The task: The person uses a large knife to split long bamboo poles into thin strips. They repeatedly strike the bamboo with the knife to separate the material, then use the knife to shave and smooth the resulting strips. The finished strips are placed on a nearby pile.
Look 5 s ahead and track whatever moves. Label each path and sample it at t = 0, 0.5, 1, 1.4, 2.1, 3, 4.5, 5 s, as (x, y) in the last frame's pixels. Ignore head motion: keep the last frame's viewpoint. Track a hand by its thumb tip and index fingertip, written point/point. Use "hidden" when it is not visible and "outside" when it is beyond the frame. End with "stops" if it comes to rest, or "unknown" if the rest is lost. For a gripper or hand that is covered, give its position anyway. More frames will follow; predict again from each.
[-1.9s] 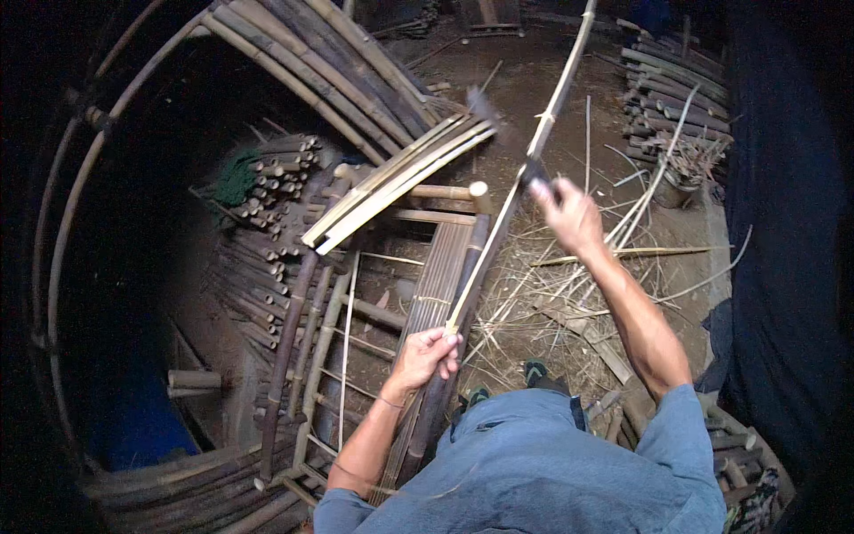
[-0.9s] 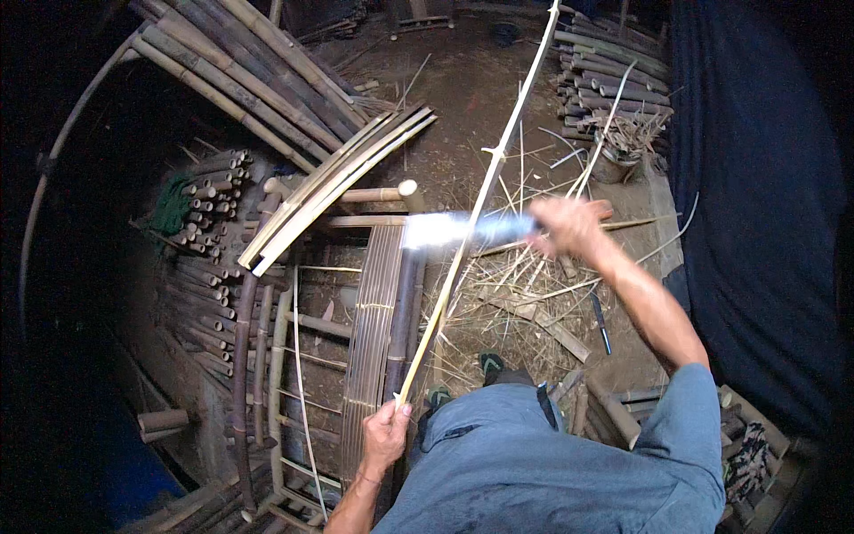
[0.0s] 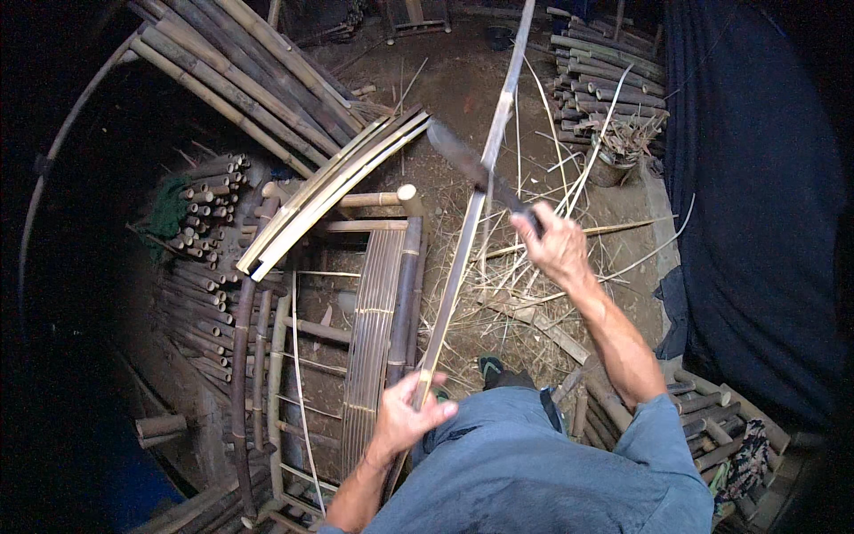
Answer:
large knife with wooden handle: (486, 179) (474, 162) (450, 215) (471, 172) (565, 84) (676, 22) (510, 175) (466, 200)
long bamboo strip: (464, 240) (457, 218) (475, 200) (473, 209) (496, 244) (484, 269) (479, 280) (456, 283)
left hand: (456, 408)/(442, 380) (381, 332)/(427, 303) (441, 321)/(444, 295) (441, 344)/(440, 321) (395, 437)/(404, 433) (392, 466)/(395, 471) (454, 310)/(480, 300) (453, 328)/(455, 315)
right hand: (511, 221)/(534, 227) (515, 209)/(540, 184) (488, 250)/(512, 230) (507, 214)/(529, 205) (581, 130)/(597, 127) (683, 47)/(692, 72) (489, 208)/(492, 221) (497, 256)/(522, 238)

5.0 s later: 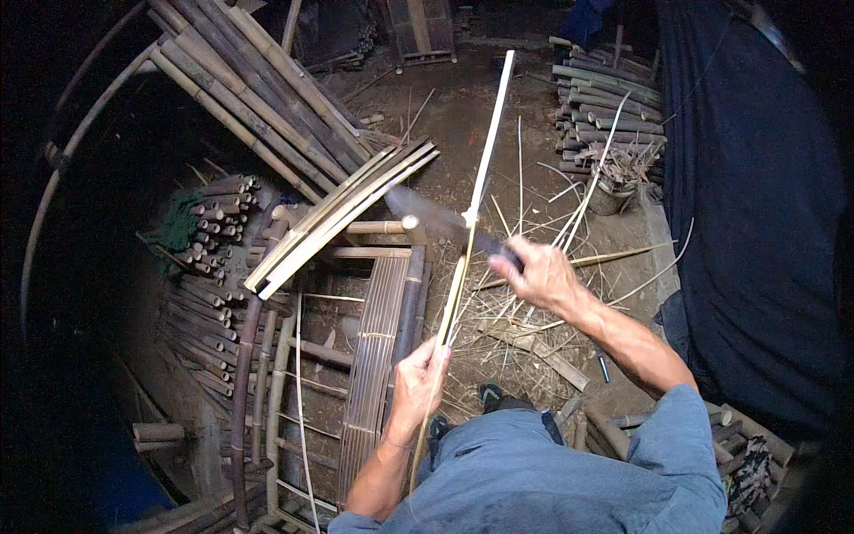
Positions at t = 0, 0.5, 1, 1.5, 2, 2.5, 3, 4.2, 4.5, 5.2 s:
large knife with wooden handle: (460, 231) (483, 202) (576, 166) (506, 172) (572, 171) (610, 380) (577, 432) (622, 470) (637, 461) (628, 422)
long bamboo strip: (451, 307) (451, 340) (437, 350) (466, 316) (335, 196) (328, 243) (339, 327) (598, 490) (618, 486) (628, 469)
left hand: (447, 349)/(450, 337) (443, 392)/(440, 379) (412, 442)/(419, 429) (440, 425)/(443, 409) (380, 337)/(361, 313) (368, 236)/(339, 221) (179, 346)/(177, 292) (585, 489)/(600, 488) (607, 485)/(622, 479) (728, 358)/(732, 315)
right hand: (488, 282)/(513, 265) (513, 231)/(534, 228) (576, 167)/(580, 179) (532, 203)/(551, 209) (580, 188)/(579, 219) (607, 405)/(595, 424) (566, 448)/(565, 449) outside/(609, 526) (628, 530)/(629, 519) (626, 465)/(628, 457)

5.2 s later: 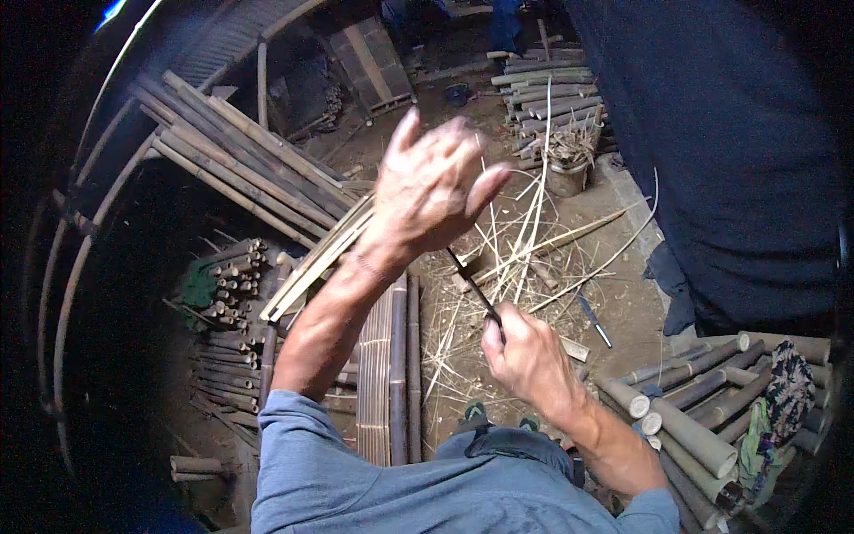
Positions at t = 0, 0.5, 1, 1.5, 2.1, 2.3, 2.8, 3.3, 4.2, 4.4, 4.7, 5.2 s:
large knife with wooden handle: (467, 278) (393, 256) (358, 277) (376, 260) (368, 247) (361, 242) (312, 241) (328, 225) (364, 230) (360, 229) (366, 150) (417, 106)
long bamboo strip: (432, 287) (409, 255) (411, 245) (397, 236) (372, 226) (361, 217) (341, 218) (330, 217) (329, 199) (320, 192) (338, 136) hidden
left hand: (499, 179)/(479, 149) (378, 290)/(379, 279) (347, 291)/(365, 295) (342, 260)/(345, 272) (300, 255)/(309, 263) (302, 265)/(319, 239) (255, 252)/(289, 245) (240, 246)/(272, 238) (236, 226)/(265, 221) (234, 226)/(266, 205) (292, 95)/(326, 102) unknown
right hand: (490, 325)/(499, 322) (433, 309)/(446, 313) (419, 325)/(433, 317) (424, 301)/(435, 300) (406, 283)/(416, 282) (392, 280)/(404, 282) (351, 270)/(362, 269) (351, 263)/(363, 265) (388, 254)/(396, 259) (381, 252)/(392, 255) (376, 165)/(386, 175) (426, 113)/(441, 129)

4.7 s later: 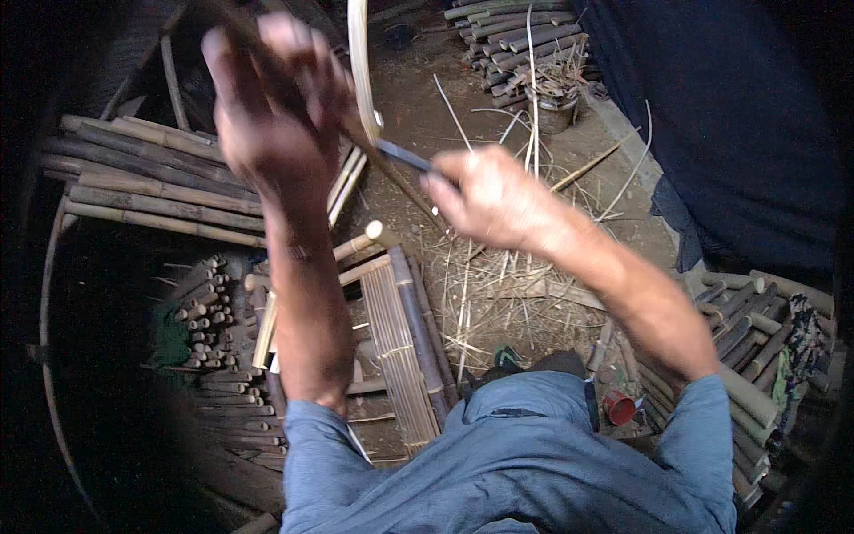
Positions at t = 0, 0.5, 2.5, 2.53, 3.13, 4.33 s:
large knife with wooden handle: (394, 151) (520, 63) (509, 222) (510, 224) (501, 217) (507, 200)
long bamboo strip: (367, 147) hidden (517, 175) (516, 175) (522, 174) (520, 131)
right hand: (430, 181)/(445, 193) (550, 80)/(573, 114) (529, 244)/(535, 249) (526, 245)/(533, 247) (524, 248)/(530, 246) (527, 215)/(532, 217)

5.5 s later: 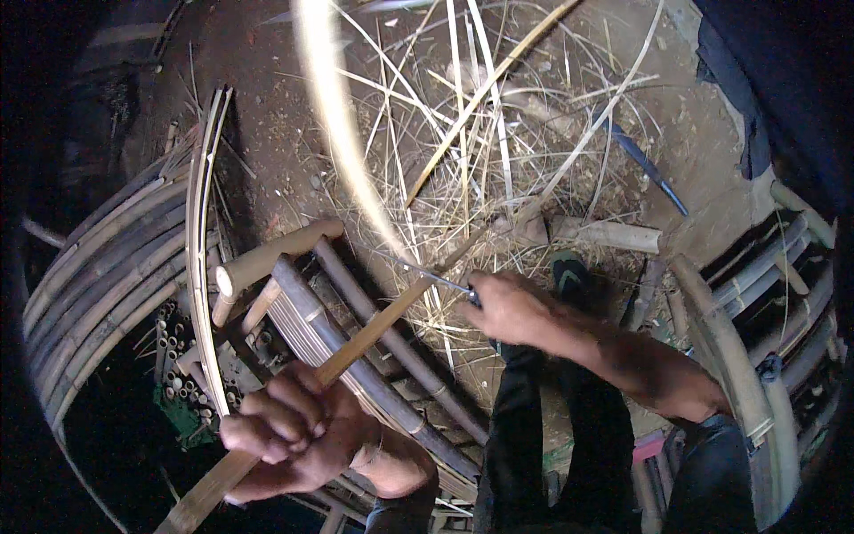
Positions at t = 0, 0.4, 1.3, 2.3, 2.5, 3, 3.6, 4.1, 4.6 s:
large knife with wooden handle: (438, 279) (448, 260) (518, 228) hidden hidden outside hidden hidden outside
long bamboo strip: (376, 327) (406, 305) (406, 303) outside outside outside outside outside outside
left hand: (230, 499)/(278, 449) (227, 502)/(271, 469) (223, 491)/(259, 468) outside outside outside outside outside outside
right hand: (457, 311)/(474, 299) (476, 296)/(482, 284) (534, 267)/(542, 259) unknown

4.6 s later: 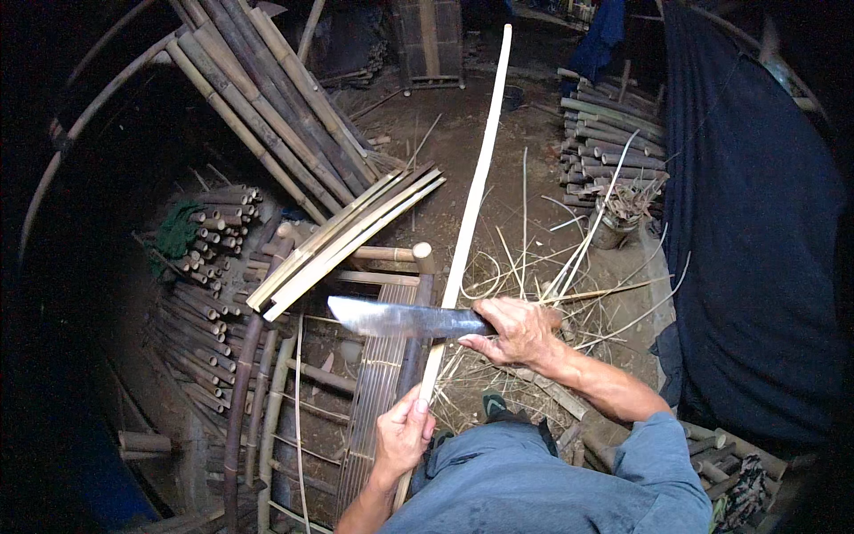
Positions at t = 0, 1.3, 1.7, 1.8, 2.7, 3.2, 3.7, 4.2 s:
large knife with wooden handle: (430, 322) (545, 171) (447, 172) (425, 218) (478, 192) (485, 184) (425, 228) (449, 273)
long bamboo strip: (451, 291) (488, 319) (446, 316) (436, 311) (452, 343) (441, 340) (434, 338) (445, 346)
left hand: (425, 404)/(428, 384) (401, 497)/(409, 499) (447, 338)/(458, 335) (439, 333)/(451, 330) (427, 445)/(435, 443) (426, 441)/(437, 442) (435, 369)/(447, 368) (444, 393)/(453, 394)
right hand: (468, 325)/(487, 300) (524, 204)/(525, 221) (467, 223)/(484, 233) (463, 261)/(486, 256) (508, 223)/(527, 224) (505, 212)/(499, 232) (457, 270)/(477, 264) (480, 289)/(506, 278)

